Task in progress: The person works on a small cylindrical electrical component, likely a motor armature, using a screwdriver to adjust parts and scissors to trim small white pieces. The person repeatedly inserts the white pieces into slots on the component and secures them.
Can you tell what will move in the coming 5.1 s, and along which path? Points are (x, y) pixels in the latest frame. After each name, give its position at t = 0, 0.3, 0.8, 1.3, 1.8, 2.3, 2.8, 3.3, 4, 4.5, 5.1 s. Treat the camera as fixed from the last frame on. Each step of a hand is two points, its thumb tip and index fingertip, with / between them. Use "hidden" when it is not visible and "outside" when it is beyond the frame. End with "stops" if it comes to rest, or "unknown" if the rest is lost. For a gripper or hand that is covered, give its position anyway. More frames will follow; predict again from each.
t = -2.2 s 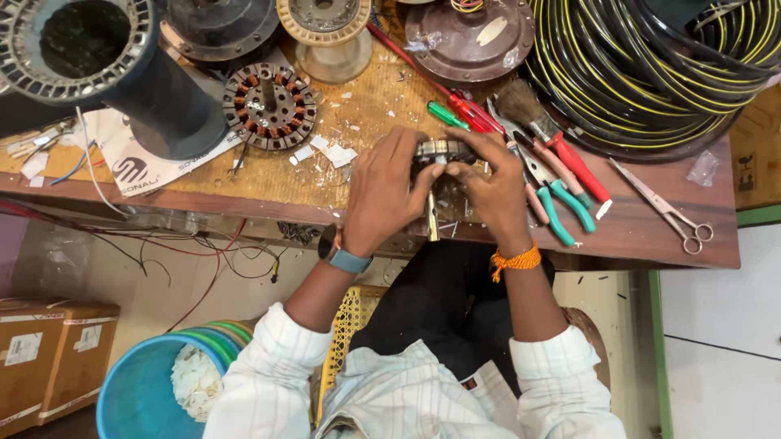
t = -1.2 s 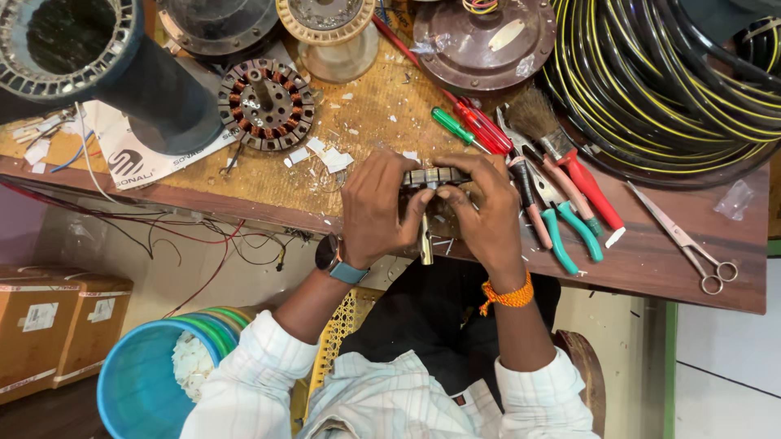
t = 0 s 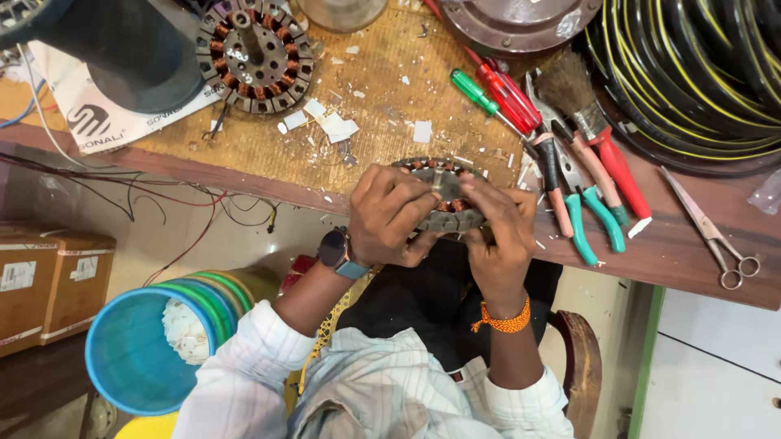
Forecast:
copper-wound motor armature with shaft: (442, 198) (442, 198) (443, 197) (446, 198) (461, 207) (464, 207) (462, 207) (462, 210) (474, 215) (469, 212) (464, 207)
green-handled screwdriver: (483, 100) (483, 100) (483, 100) (483, 100) (463, 91) (462, 94) (629, 261) (520, 305) (530, 297) (510, 299) (500, 310)
left hand: (442, 225)/(433, 197) (445, 229)/(434, 198) (448, 232)/(432, 202) (444, 223)/(430, 197) (441, 227)/(463, 203) (439, 226)/(460, 204) (444, 239)/(461, 206) (453, 239)/(447, 203) (452, 243)/(463, 218) (448, 237)/(474, 209) (452, 229)/(463, 208)
right hand: (464, 221)/(466, 187) (466, 219)/(463, 198) (481, 232)/(512, 187) (493, 116)/(497, 98) (482, 107)/(475, 69) (488, 110)/(470, 76) (606, 245)/(647, 228) (498, 287)/(586, 301) (513, 276)/(591, 301) (492, 275)/(535, 293) (486, 290)/(522, 311)

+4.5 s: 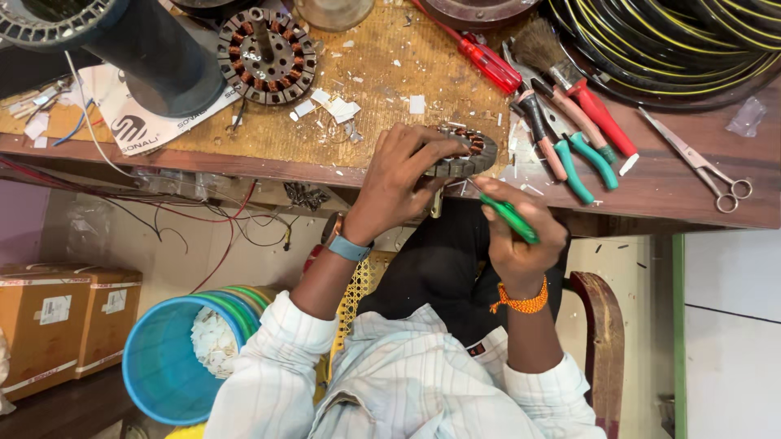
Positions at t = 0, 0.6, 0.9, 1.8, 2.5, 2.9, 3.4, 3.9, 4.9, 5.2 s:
copper-wound motor armature with shaft: (459, 151) (455, 151) (452, 156) (460, 152) (462, 156) (463, 156) (466, 155) (461, 152) (449, 120) (449, 123)
green-handled screwdriver: (504, 213) (494, 221) (528, 185) (519, 174) (515, 186) (497, 200) (483, 189) (464, 184) (561, 116) (536, 96)
left hand: (444, 181)/(462, 144) (447, 175)/(452, 148) (443, 181)/(447, 128) (438, 181)/(441, 129) (453, 181)/(444, 133) (451, 183)/(455, 134) (442, 185)/(462, 153) (437, 183)/(454, 153) (435, 139)/(435, 102) (435, 141)/(438, 105)
right hand: (487, 203)/(523, 199) (483, 216)/(514, 215) (516, 189)/(575, 174) (510, 182)/(557, 154) (511, 190)/(553, 178) (491, 200)/(518, 192) (482, 189)/(506, 175) (466, 185)/(479, 168) (549, 117)/(571, 93) (515, 100)/(543, 77)

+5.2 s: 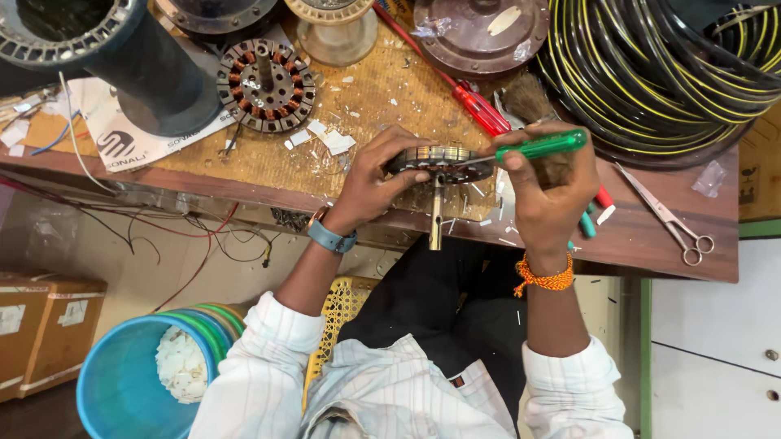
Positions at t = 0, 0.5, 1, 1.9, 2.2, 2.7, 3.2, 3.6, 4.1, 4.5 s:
copper-wound motor armature with shaft: (441, 162) (435, 162) (435, 162) (449, 165) (444, 165) (450, 172) (416, 145) (427, 130) stops
green-handled screwdriver: (525, 150) (495, 143) (492, 166) (525, 167) (508, 180) (563, 168) (461, 118) stops
left hand: (427, 179)/(431, 145) (428, 178)/(435, 128) (449, 180)/(464, 135) (453, 184)/(459, 149) (452, 181)/(457, 146) (437, 182)/(456, 150) (406, 155)/(427, 123) (325, 123)/(316, 98) (308, 161)/(300, 140) (315, 186)/(299, 148)
right hand: (505, 150)/(530, 131) (473, 147)/(497, 121) (474, 172)/(492, 150) (512, 171)/(562, 147) (494, 180)/(536, 163) (531, 167)/(560, 140) (498, 171)/(500, 163) (553, 322)/(552, 310) (568, 340)/(565, 325) (581, 336)/(576, 319)

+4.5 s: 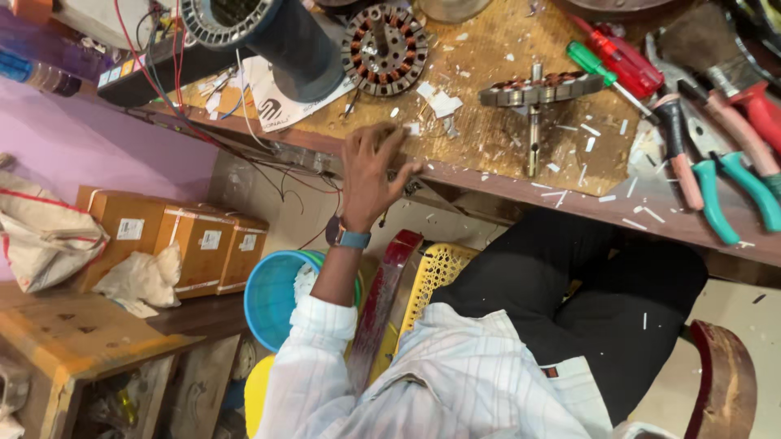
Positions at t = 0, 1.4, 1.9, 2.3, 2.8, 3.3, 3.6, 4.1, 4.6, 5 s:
steel scissors: hidden outside outside outside (677, 333) (657, 321) (654, 320) (636, 317) (694, 345) outside
small white insulation paper piece: hidden (518, 261) (581, 266) (654, 272) (635, 273) (623, 265) (625, 267) (609, 261) (589, 239) (591, 296)
left hand: (416, 166)/(402, 129) (520, 271)/(522, 249) (555, 277)/(564, 279) (630, 265)/(643, 253) (631, 261)/(632, 258) (612, 254)/(613, 247) (612, 255)/(610, 252) (600, 248)/(599, 248) (580, 234)/(590, 233) (582, 295)/(587, 282)
right hand: (733, 382)/(728, 356) outside outside (672, 399)/(680, 357) (582, 406)/(569, 336) (582, 378)/(563, 333) (583, 379)/(566, 332) (588, 380)/(564, 339) (605, 383)/(590, 351) (605, 312)/(626, 283)

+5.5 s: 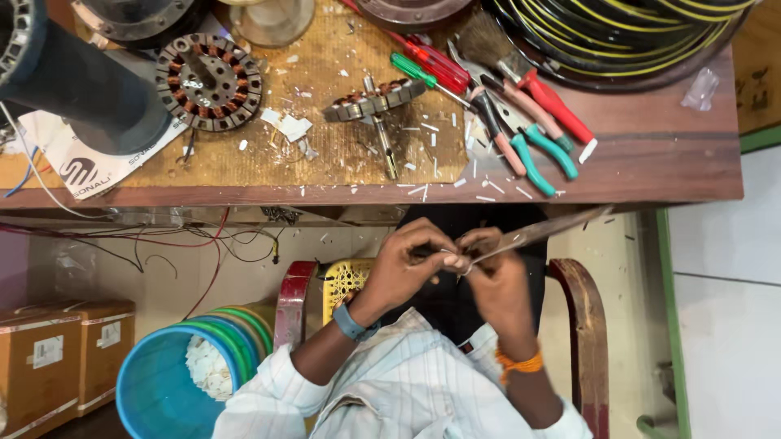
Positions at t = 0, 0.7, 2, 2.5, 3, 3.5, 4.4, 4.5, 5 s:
steel scissors: (522, 238) (476, 242) (434, 266) (433, 263) (429, 265) (544, 251) (445, 263) (442, 263) (435, 265)
small white insulation paper piece: (461, 260) (433, 229) (425, 227) (423, 225) (417, 225) (445, 232) (435, 222) (432, 222) (420, 221)
left hand: (454, 255)/(454, 251) (427, 224)/(429, 204) (420, 215)/(421, 214) (417, 215)/(417, 214) (412, 213)/(414, 214) (430, 224)/(436, 222) (425, 220)/(429, 214) (421, 220)/(426, 215) (414, 217)/(416, 214)
right hand: (453, 258)/(466, 245) (437, 284)/(435, 260) (433, 339)/(410, 303) (434, 335)/(419, 310) (431, 334)/(424, 323) (462, 257)/(475, 234) (440, 328)/(428, 281) (439, 334)/(425, 291) (437, 331)/(431, 307)

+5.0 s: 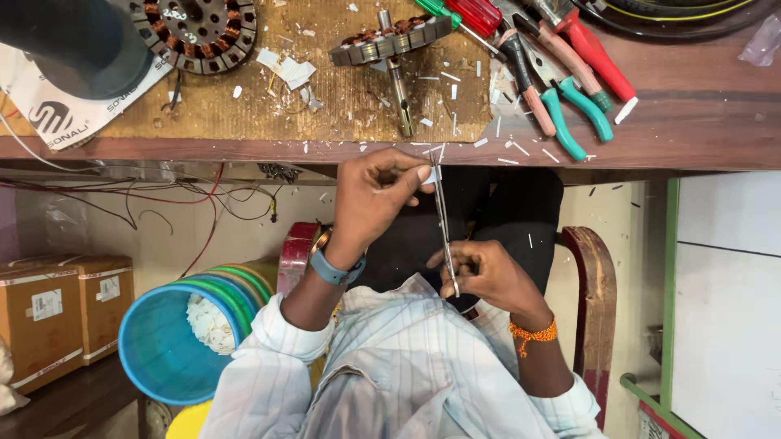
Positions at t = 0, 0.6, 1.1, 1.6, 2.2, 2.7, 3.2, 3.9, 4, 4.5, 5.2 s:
steel scissors: (443, 224) (631, 195) (703, 70) (733, 84) stops
small white insulation paper piece: (431, 176) (419, 170) (454, 199) (463, 206) (467, 209) (458, 191) (468, 196) (454, 214) (457, 213) (457, 207) (448, 203)
left hand: (424, 171)/(426, 168) (411, 166)/(418, 162) (443, 201)/(443, 200) (456, 208)/(459, 204) (459, 206)/(462, 205) (450, 190)/(448, 184) (459, 202)/(455, 191) (447, 214)/(447, 209) (447, 215)/(448, 210) (448, 216)/(444, 206) (441, 218)/(442, 196)
right hand: (440, 293)/(434, 267) (618, 244)/(620, 210) (714, 103)/(706, 91) (474, 209)/(477, 195) (473, 210)/(480, 204) (468, 189)/(462, 182) (470, 196)/(478, 178) (456, 213)/(470, 214) (457, 215)/(472, 216) (462, 207)/(462, 196) (452, 201)/(456, 192)

